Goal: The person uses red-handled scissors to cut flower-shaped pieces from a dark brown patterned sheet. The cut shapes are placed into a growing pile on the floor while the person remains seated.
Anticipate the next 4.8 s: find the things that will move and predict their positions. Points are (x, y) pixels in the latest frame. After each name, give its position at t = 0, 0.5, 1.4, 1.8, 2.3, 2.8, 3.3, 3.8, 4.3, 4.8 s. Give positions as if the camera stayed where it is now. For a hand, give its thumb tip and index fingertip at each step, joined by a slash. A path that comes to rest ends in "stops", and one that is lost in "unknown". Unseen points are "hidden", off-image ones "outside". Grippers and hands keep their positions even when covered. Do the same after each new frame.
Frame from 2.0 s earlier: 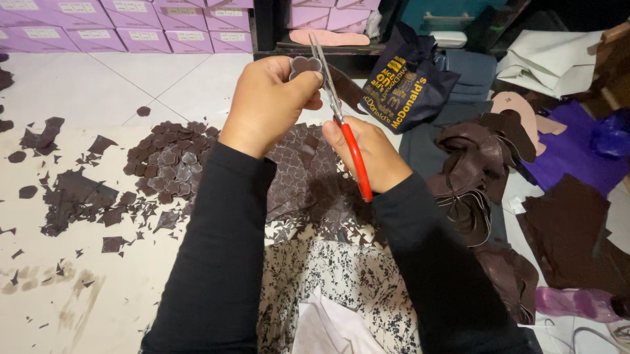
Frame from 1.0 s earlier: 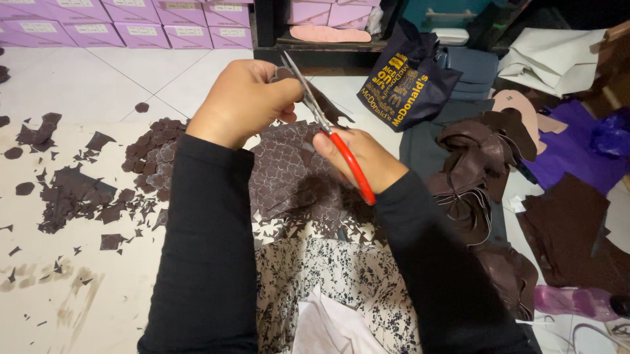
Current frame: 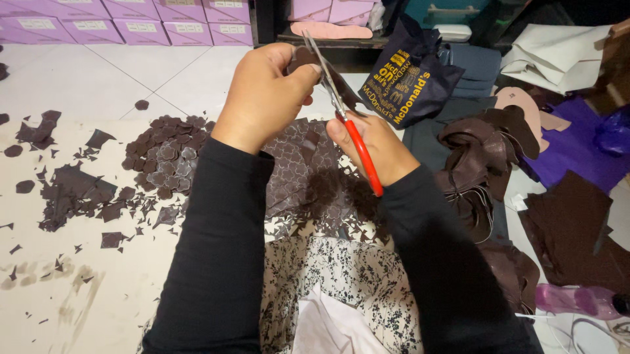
red-handled scissors: (345, 117) (339, 120) (353, 111) (357, 111) (347, 128) (333, 136) (335, 131) (329, 136) (366, 124) (392, 113)
brown flower-shaped cutout: (303, 62) (299, 66) (318, 69) (319, 65) (315, 91) (303, 101) (302, 90) (291, 97) (303, 116) hidden
brown piece with flower outline: hidden hidden hidden hidden hidden hidden hidden hidden (332, 136) (358, 122)
left hand: (314, 67)/(316, 76) (309, 76)/(309, 81) (319, 64)/(317, 68) (329, 59)/(325, 71) (324, 82)/(324, 85) (300, 93)/(299, 96) (303, 93)/(306, 94) (290, 96)/(295, 103) (306, 113)/(311, 121) (213, 103)/(149, 110)
right hand: (330, 124)/(342, 142) (330, 125)/(340, 156) (356, 112)/(347, 147) (357, 113)/(351, 147) (340, 131)/(343, 161) (328, 137)/(336, 170) (330, 130)/(334, 166) (323, 133)/(332, 169) (330, 144)/(356, 133) (365, 130)/(381, 127)

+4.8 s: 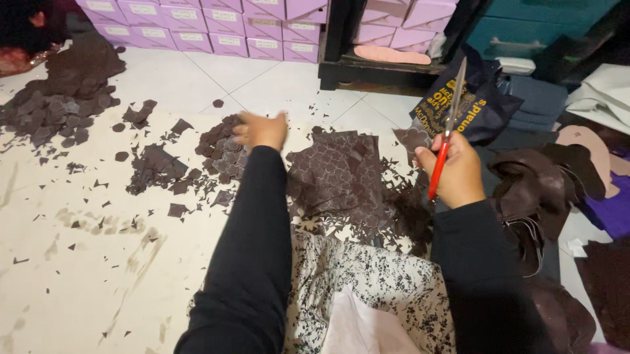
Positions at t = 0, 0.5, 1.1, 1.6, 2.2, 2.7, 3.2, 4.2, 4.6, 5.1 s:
red-handled scissors: (447, 136) (484, 126) (413, 144) (414, 146) (414, 147) (408, 154) stops
brown piece with flower outline: (412, 141) (426, 118) (370, 96) (391, 99) (384, 99) (378, 99) (374, 98) (380, 91) (372, 91) (376, 98)
left hand: (283, 110)/(231, 110) (413, 138)/(418, 127) (373, 103)/(366, 98) (391, 109)/(386, 106) (388, 101)/(381, 100) (387, 106)/(382, 98) (381, 107)/(374, 93) (387, 102)/(377, 92) (378, 103)/(369, 92) (384, 110)/(378, 105)
right hand: (419, 149)/(435, 148) (434, 137)/(450, 139) (393, 151)/(396, 161) (403, 145)/(398, 165) (404, 145)/(405, 172) (400, 155)/(398, 180) (398, 154)/(405, 181) (395, 156)/(400, 178) (392, 158)/(402, 181) (398, 156)/(405, 180)

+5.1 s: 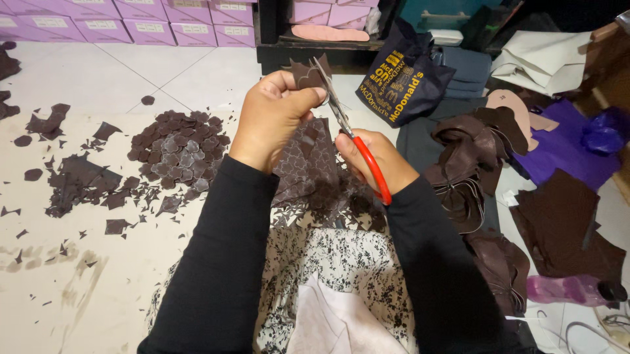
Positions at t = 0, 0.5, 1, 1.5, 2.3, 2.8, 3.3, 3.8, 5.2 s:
brown piece with flower outline: (310, 79) (323, 81) (322, 79) (315, 83) (311, 86) (310, 83) (308, 85) (307, 87) (319, 92)
left hand: (319, 91)/(313, 86) (330, 86)/(325, 92) (328, 83)/(325, 87) (315, 90)/(317, 97) (311, 89)/(313, 95) (312, 84)/(313, 90) (309, 87)/(310, 94) (308, 94)/(306, 100) (321, 99)/(318, 96)
right hand: (341, 137)/(351, 161) (346, 126)/(350, 155) (340, 124)/(335, 147) (345, 136)/(341, 159) (338, 141)/(338, 163) (335, 135)/(344, 161) (335, 141)/(353, 165) (336, 146)/(352, 164) (341, 139)/(348, 163)

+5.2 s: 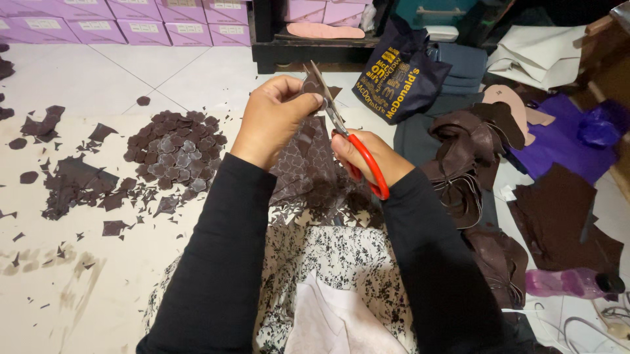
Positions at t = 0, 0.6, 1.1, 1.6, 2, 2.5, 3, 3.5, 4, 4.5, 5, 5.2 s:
red-handled scissors: (345, 134) (335, 121) (327, 117) (331, 135) (332, 145) (333, 145) (333, 148) (333, 147) (334, 145) (335, 143) (333, 146) (332, 148)
brown piece with flower outline: (314, 90) (315, 73) (313, 71) (307, 90) (305, 104) (295, 97) (298, 98) (302, 101) (298, 95) (301, 93) (293, 93) (294, 95)
left hand: (317, 97)/(314, 95) (318, 80)/(311, 85) (313, 79)/(309, 85) (304, 96)/(301, 99) (300, 104)/(297, 106) (297, 101)/(293, 98) (302, 99)/(305, 107) (306, 100)/(309, 107) (304, 95)/(308, 99) (305, 97)/(313, 101) (297, 97)/(303, 104) (300, 100)/(307, 105)
right hand: (337, 138)/(345, 162) (323, 120)/(320, 145) (316, 115)/(309, 146) (322, 136)/(330, 163) (322, 147)/(335, 173) (323, 143)/(332, 171) (319, 154)/(324, 176) (321, 152)/(328, 172) (324, 145)/(335, 171) (325, 144)/(333, 169) (321, 148)/(337, 171) (320, 151)/(333, 170)

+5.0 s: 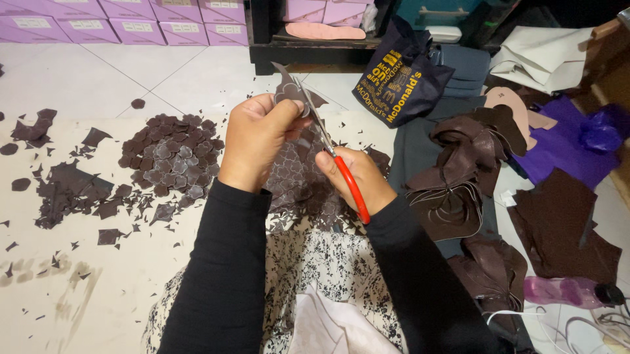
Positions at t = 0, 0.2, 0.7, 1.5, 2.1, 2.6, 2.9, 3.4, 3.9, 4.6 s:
brown piece with flower outline: (291, 98) (292, 101) (310, 108) (303, 105) (293, 106) (290, 109) (283, 98) (301, 103) (303, 104) (313, 102)
left hand: (295, 103)/(302, 110) (298, 106)/(306, 111) (311, 109)/(309, 109) (303, 100)/(296, 105) (299, 104)/(295, 107) (296, 104)/(292, 104) (292, 106)/(289, 97) (303, 112)/(298, 89) (308, 112)/(301, 95) (314, 106)/(305, 110)

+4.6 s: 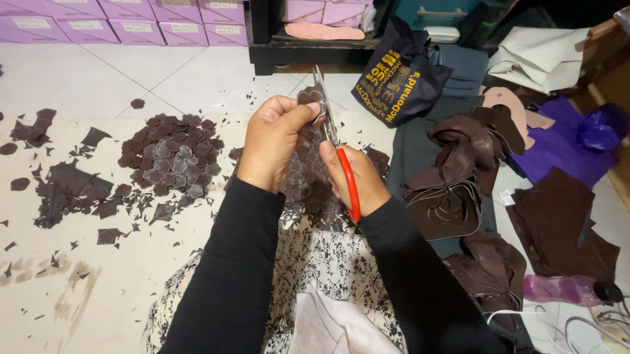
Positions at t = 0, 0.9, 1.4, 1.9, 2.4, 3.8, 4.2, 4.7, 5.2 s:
brown piece with flower outline: (311, 101) (312, 101) (303, 101) (298, 108) (290, 103) (292, 102) (289, 99) (292, 100) (299, 106)
left hand: (312, 105)/(303, 109) (311, 100)/(316, 104) (305, 100)/(309, 104) (301, 111)/(301, 117) (294, 103)/(297, 108) (299, 106)/(297, 106) (294, 103)/(283, 93) (297, 107)/(284, 95) (304, 107)/(297, 98)

